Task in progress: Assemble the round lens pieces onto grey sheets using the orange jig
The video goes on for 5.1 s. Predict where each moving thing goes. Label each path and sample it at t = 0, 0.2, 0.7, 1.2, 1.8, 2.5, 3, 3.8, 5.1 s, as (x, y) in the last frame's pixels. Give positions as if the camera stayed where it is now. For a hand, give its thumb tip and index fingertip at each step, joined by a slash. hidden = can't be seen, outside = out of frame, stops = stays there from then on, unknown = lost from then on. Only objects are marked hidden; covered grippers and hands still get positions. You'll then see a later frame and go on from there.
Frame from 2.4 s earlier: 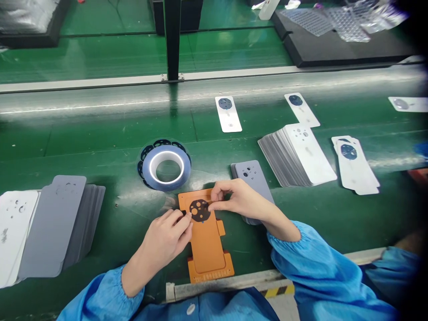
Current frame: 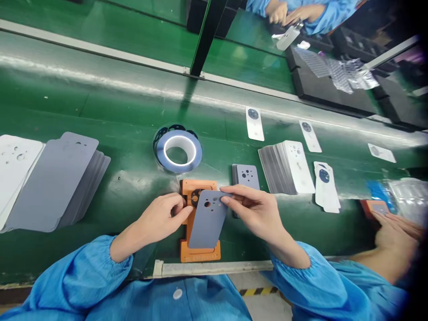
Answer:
black round lens piece: (197, 196) (197, 196) (197, 196) hidden hidden hidden (183, 197) (221, 139) (223, 111)
grey and white phone back sheet: (208, 219) (204, 222) (206, 217) (202, 221) (200, 221) (201, 220) (182, 226) (223, 158) (225, 123)
blue tape roll with lens strip: (179, 150) (179, 150) (179, 150) (179, 150) (179, 150) (179, 150) (179, 150) (179, 150) (156, 149)
left hand: (189, 207)/(177, 217) (189, 207)/(176, 220) (192, 208)/(176, 218) (191, 212)/(175, 217) (189, 210)/(195, 195) (188, 211)/(194, 194) (189, 210)/(178, 222) (183, 201)/(176, 217) (169, 200)/(172, 194)
right hand: (223, 199)/(218, 192) (218, 200)/(212, 193) (219, 197)/(213, 191) (213, 197)/(210, 191) (214, 216)/(203, 203) (214, 224)/(208, 206) (216, 238)/(207, 220) (226, 145)/(224, 139) (173, 176)/(166, 173)

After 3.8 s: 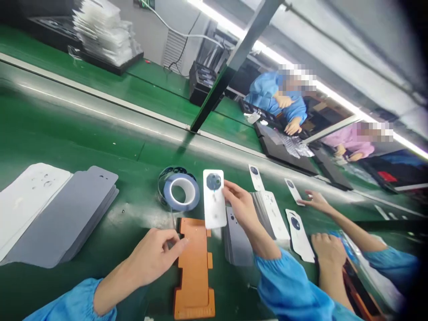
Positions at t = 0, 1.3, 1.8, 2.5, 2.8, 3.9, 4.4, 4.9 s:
black round lens piece: (213, 182) (214, 159) stops
grey and white phone back sheet: (215, 199) (216, 168) stops
black round lens piece: hidden hidden (179, 212) (181, 219) (204, 230) (199, 234) stops
blue tape roll with lens strip: (181, 191) (164, 186) (167, 184) stops
left hand: (185, 239)/(176, 256) (172, 237)/(174, 230) (169, 236)/(175, 225) (170, 233)/(178, 222) (168, 225)/(169, 218) (188, 235)/(184, 247) (192, 236)/(183, 245) (193, 236)/(183, 246)
right hand: (220, 190)/(217, 184) (177, 213)/(170, 209) (180, 224)/(170, 205) (192, 218)/(190, 218) (207, 221)/(202, 229) (205, 239)/(214, 238) (205, 241)/(213, 238) (209, 243)/(217, 241)

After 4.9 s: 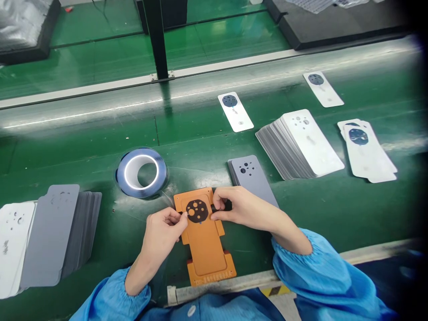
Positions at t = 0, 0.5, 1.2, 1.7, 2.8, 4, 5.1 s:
black round lens piece: (197, 210) (197, 211) (195, 211) (195, 211) (195, 211) hidden (190, 103)
grey and white phone back sheet: (254, 182) (254, 182) (254, 182) (257, 212) (199, 244) (201, 254) (190, 117)
left hand: (189, 214)/(182, 226) (188, 214)/(181, 227) (185, 215)/(179, 230) (179, 216)/(179, 231) (192, 229)/(182, 234) (180, 258)/(185, 251) (116, 242)/(118, 224)
right hand: (211, 215)/(221, 210) (211, 208)/(220, 207) (252, 177)/(244, 154) (261, 182)/(261, 175) (203, 218)/(199, 215) (208, 262)/(204, 239) (197, 120)/(195, 111)

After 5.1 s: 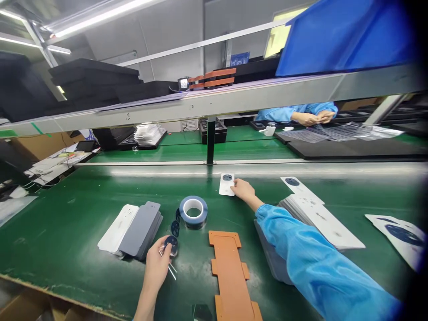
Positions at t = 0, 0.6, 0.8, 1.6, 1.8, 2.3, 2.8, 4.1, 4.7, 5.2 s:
black round lens piece: (227, 177) (263, 182) stops
grey and white phone back sheet: (227, 185) (265, 187) stops
black round lens piece: (171, 245) (174, 250) (182, 242) (226, 243) (226, 246) (227, 245) (228, 243) (227, 244) (223, 244) (227, 243)
blue tape roll with lens strip: (193, 210) (179, 208) stops
left hand: (173, 242)/(171, 237) (170, 247)/(175, 249) (177, 239)/(184, 242) (208, 246)/(203, 247) (216, 245)/(211, 246) (216, 247)/(209, 247) stops
right hand: (231, 187)/(231, 182) (188, 223)/(183, 214) (184, 237)/(182, 235) (232, 248)/(234, 243) (233, 252)/(235, 245) (232, 249)/(238, 247) (232, 248)/(239, 247) (234, 249)/(243, 249) (226, 246)/(241, 246) (237, 246)/(246, 248)

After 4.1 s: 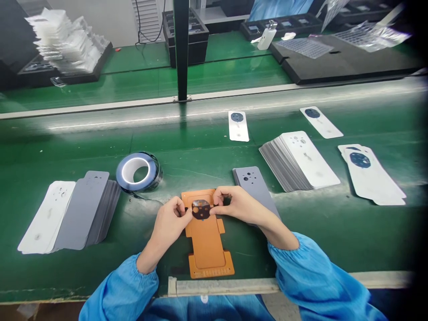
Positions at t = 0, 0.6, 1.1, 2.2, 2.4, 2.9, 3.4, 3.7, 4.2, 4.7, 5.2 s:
grey and white phone back sheet: (311, 160) (311, 160) (311, 160) (311, 160) (309, 162) (328, 163) (215, 219) (207, 225) (205, 237) (209, 247) (210, 218)
left hand: (190, 211)/(181, 215) (190, 212)/(183, 216) (190, 211)/(182, 215) (191, 215)/(180, 218) (192, 217)/(180, 216) (189, 211)/(178, 213) (184, 207)/(181, 211) (186, 207)/(181, 212) (191, 215)/(191, 222) (192, 216)/(192, 224) (189, 211)/(187, 214)
right hand: (210, 212)/(220, 208) (200, 210)/(217, 205) (213, 205)/(223, 206) (299, 157)/(290, 139) (306, 155)/(296, 130) (332, 131)/(332, 126) (214, 192)/(214, 187) (205, 199)/(207, 193) (203, 211)/(192, 199) (192, 206)/(200, 200) (218, 200)/(214, 196)

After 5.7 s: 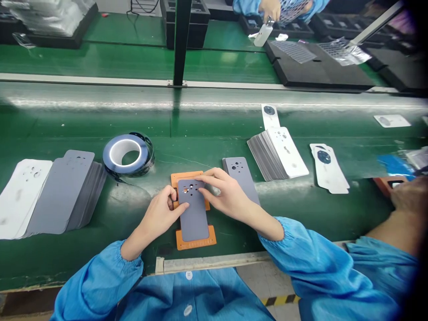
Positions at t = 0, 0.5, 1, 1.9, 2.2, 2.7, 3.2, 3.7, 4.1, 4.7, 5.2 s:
black round lens piece: hidden hidden hidden (195, 112) (209, 110) stops
grey and white phone back sheet: (193, 210) (193, 214) (186, 218) (197, 126) (210, 120) stops
black round lens piece: hidden hidden hidden hidden hidden hidden (125, 195) (147, 207) (198, 202) (194, 191) (193, 191)
blue tape roll with lens strip: (127, 153) (127, 153) (127, 153) (127, 153) (127, 153) (127, 153) (126, 156) (143, 168) stops
left hand: (187, 204)/(172, 203) (187, 206)/(185, 186) (175, 192)/(177, 200) (179, 191)/(181, 190) (178, 190)/(181, 189) (161, 190)/(160, 182) (135, 206)/(133, 200) (149, 212)/(151, 206) (124, 208)/(97, 196) (181, 193)/(174, 196) (181, 192)/(175, 196)
right hand: (202, 188)/(193, 180) (205, 205)/(189, 193) (204, 235)/(193, 217) (206, 120)/(203, 117) (224, 151)/(221, 142) (235, 172)/(236, 158) (155, 201)/(147, 193) (156, 208)/(150, 211) (203, 201)/(202, 208) (200, 191)/(204, 190) (200, 190)/(207, 190)

